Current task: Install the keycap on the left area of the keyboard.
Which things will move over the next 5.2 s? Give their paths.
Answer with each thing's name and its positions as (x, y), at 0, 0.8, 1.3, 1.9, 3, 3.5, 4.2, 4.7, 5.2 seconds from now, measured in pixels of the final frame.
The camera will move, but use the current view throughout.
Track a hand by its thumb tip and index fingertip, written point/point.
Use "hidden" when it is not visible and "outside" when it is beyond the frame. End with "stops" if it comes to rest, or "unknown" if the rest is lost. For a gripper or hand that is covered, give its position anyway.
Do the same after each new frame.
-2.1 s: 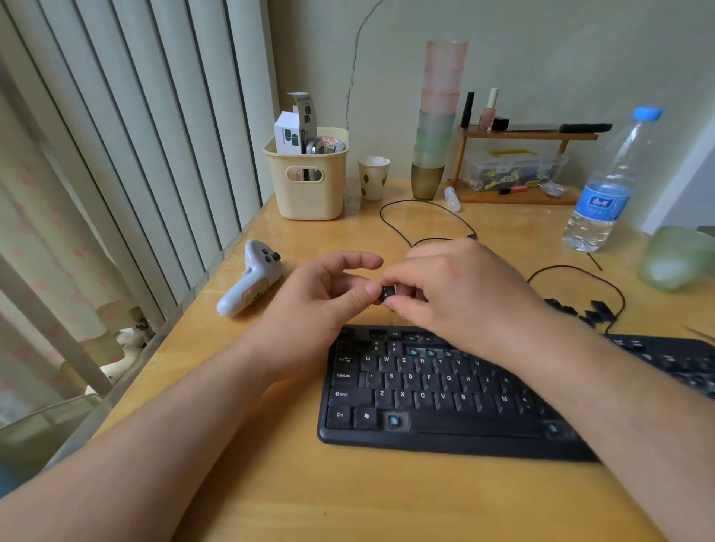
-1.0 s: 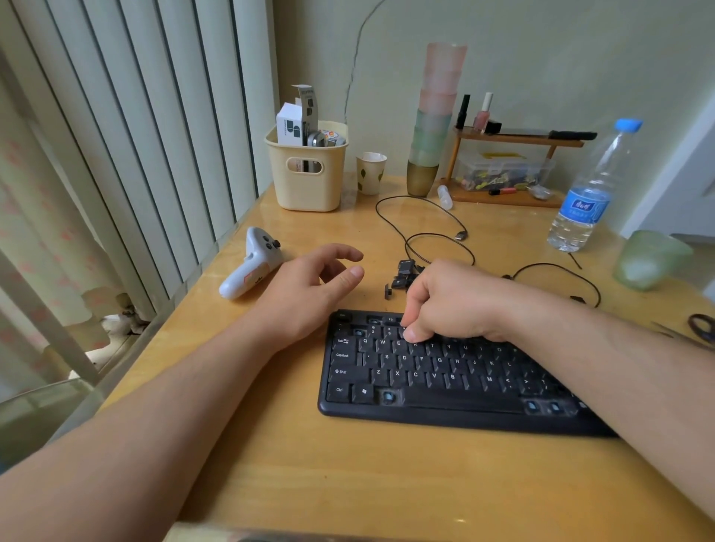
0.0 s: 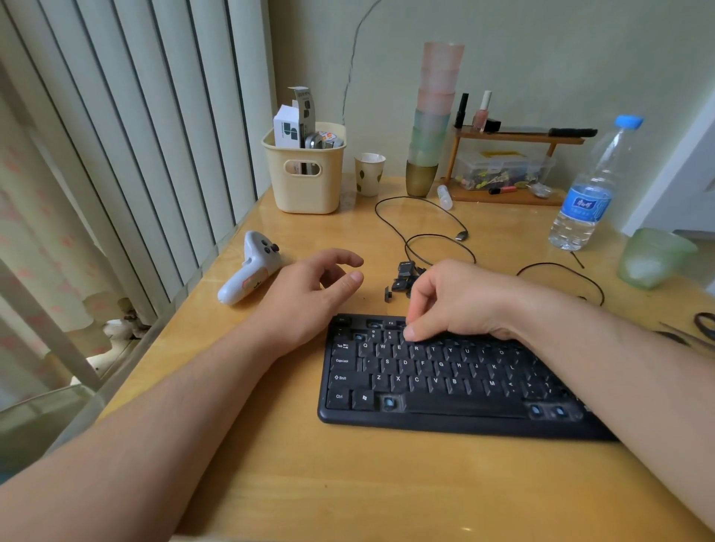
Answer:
small black keycap: hidden (384, 279) (380, 275) (383, 284) (428, 331) (422, 335) stops
left hand: (358, 272)/(362, 262) (374, 271)/(379, 270) (373, 277)/(370, 273) (374, 289)/(379, 258) (361, 268)/(364, 252) (360, 268)/(364, 256) (362, 272)/(366, 260) stops
right hand: (405, 337)/(412, 329) (386, 284)/(379, 276) (383, 290)/(379, 262) (381, 299)/(376, 275) (428, 342)/(429, 331) (426, 343)/(425, 338) (426, 335)/(427, 336) (422, 339)/(428, 337) (419, 344)/(412, 332)

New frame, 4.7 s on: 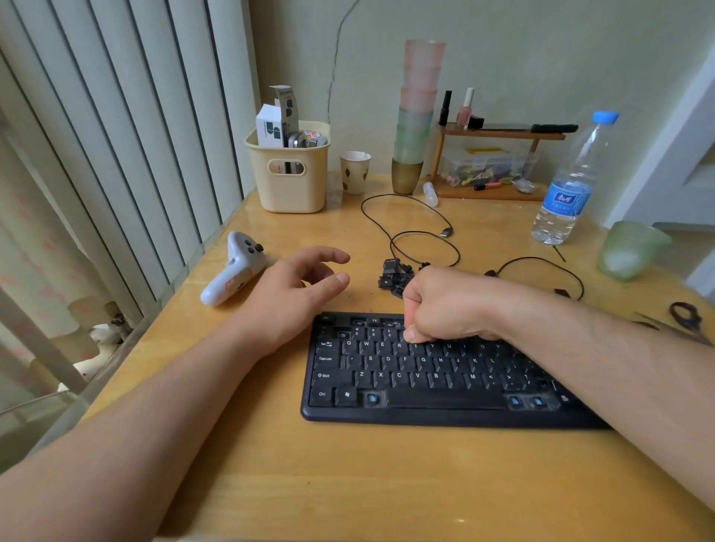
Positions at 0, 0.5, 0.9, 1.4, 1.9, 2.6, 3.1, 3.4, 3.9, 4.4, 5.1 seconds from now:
small black keycap: (406, 333) (406, 333) (404, 332) (405, 326) (413, 329) (420, 328) (420, 327) (419, 330) (421, 326) (407, 329) (405, 332)
left hand: (346, 273)/(350, 258) (347, 274)/(350, 259) (345, 277)/(350, 257) (345, 278)/(349, 258) (345, 283)/(350, 259) (345, 286)/(350, 259) stops
right hand: (405, 334)/(411, 332) (402, 340)/(395, 328) (403, 334)/(407, 337) (402, 326)/(393, 321) (408, 330)/(399, 324) (414, 332)/(396, 319) (419, 335)/(411, 326) (413, 333)/(405, 332) (416, 332)/(412, 331) (409, 332)/(404, 332) (408, 325)/(411, 326)

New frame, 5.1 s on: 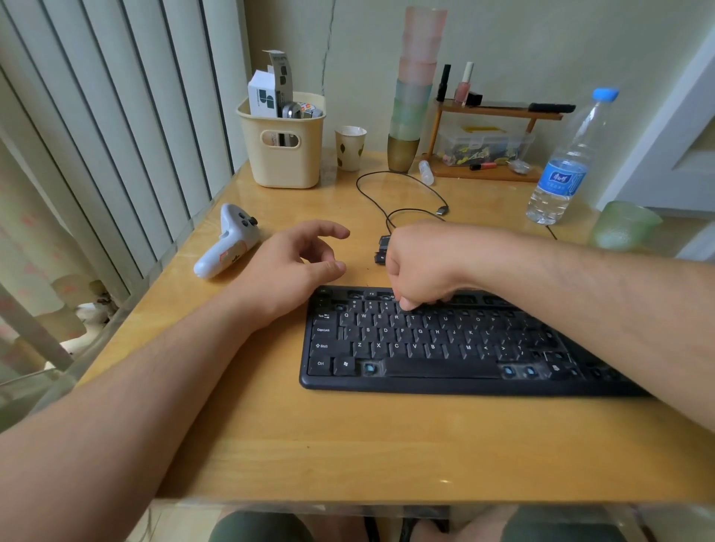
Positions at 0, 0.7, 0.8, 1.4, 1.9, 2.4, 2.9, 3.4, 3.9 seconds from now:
black Windows-logo keycap: hidden hidden hidden (386, 258) (399, 251) (398, 252) (403, 254) (421, 263) (548, 346)
left hand: (344, 263)/(349, 236) (344, 255)/(349, 248) (352, 267)/(355, 264) (388, 267)/(392, 251) (398, 263)/(389, 214) (391, 251)/(389, 193) (398, 252)/(389, 188) (381, 250)/(384, 196) (381, 241)/(387, 237)
right hand: (406, 298)/(409, 300) (421, 258)/(425, 259) (423, 260)/(424, 259) (426, 249)/(428, 253) (408, 262)/(401, 243) (407, 258)/(389, 232) (402, 263)/(396, 242) (420, 270)/(419, 257) (543, 361)/(542, 341)

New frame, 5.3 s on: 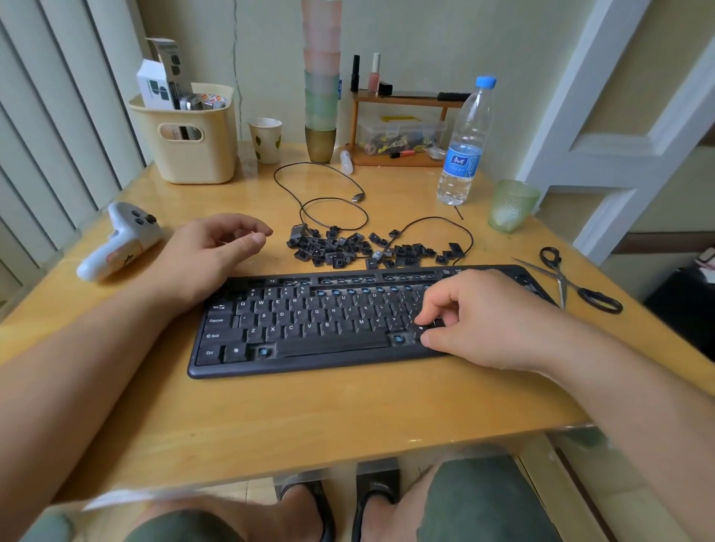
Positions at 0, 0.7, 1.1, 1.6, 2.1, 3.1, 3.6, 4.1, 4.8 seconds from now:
small black keycap: hidden hidden hidden hidden hidden (308, 226) (305, 220) (303, 223) (327, 282)
left hand: (262, 235)/(271, 235) (266, 241)/(273, 239) (267, 243)/(272, 241) (266, 242)/(274, 243) (276, 246)/(281, 245) (298, 218)/(311, 227) (295, 224)/(301, 215) (297, 235)/(295, 218) (267, 219)/(268, 224)
right hand: (419, 335)/(420, 331) (422, 337)/(423, 345) (428, 339)/(424, 352) (442, 327)/(423, 332) (380, 248)/(360, 250) (311, 231)/(314, 227) (308, 232)/(306, 214) (308, 232)/(304, 217) (325, 290)/(327, 281)

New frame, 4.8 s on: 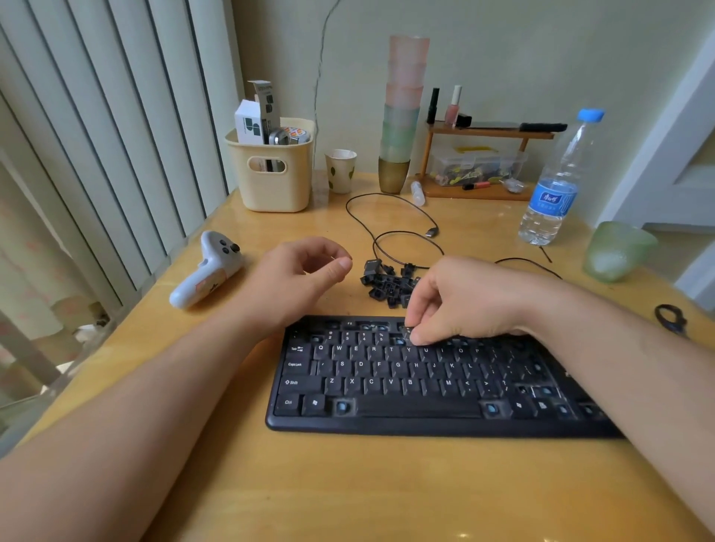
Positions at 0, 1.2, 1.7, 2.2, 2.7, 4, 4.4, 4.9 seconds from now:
small black keycap: (410, 332) (432, 339) stops
left hand: (350, 259)/(350, 263) (351, 268)/(351, 272) (354, 272)/(354, 273) (352, 273)/(354, 272) (355, 276)/(355, 274) stops
right hand: (408, 340)/(410, 331) (433, 334)/(434, 337) (438, 329)/(438, 332) (437, 327)/(434, 332) (454, 345)/(427, 346) (437, 334)/(421, 334) (445, 341)/(433, 343) (426, 341)/(429, 337)

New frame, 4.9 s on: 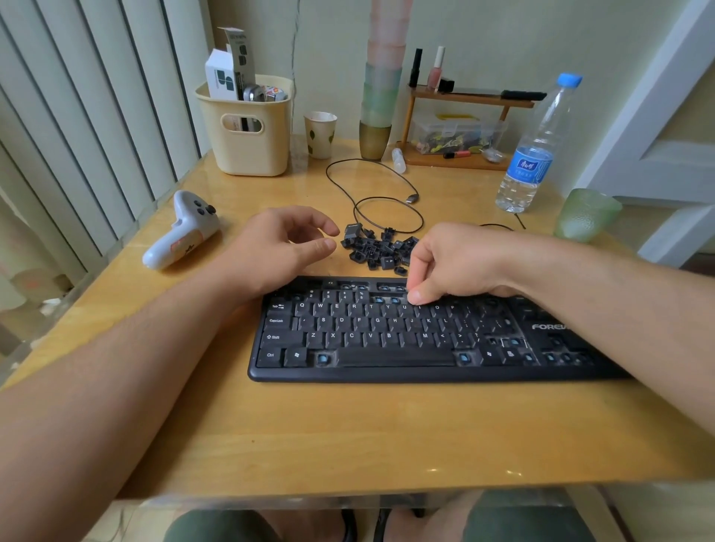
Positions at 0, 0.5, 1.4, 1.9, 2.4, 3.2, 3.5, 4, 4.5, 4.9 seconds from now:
black function keycap: hidden hidden hidden (385, 227) (380, 232) (376, 229) (429, 219) (478, 277) (466, 286) (466, 286)
left hand: (335, 241)/(337, 235) (334, 241)/(336, 235) (343, 243)/(343, 244) (383, 246)/(384, 222) (382, 245)/(385, 219) (370, 232)/(371, 224) (347, 220)/(351, 204) (324, 226)/(328, 215) stops
right hand: (405, 300)/(408, 295) (414, 296)/(416, 294) (391, 268)/(400, 269) (388, 228)/(379, 225) (387, 238)/(365, 237) (380, 236)/(374, 226) (430, 223)/(428, 220) (477, 277)/(477, 276) (464, 286)/(463, 286) (465, 285)/(465, 285)

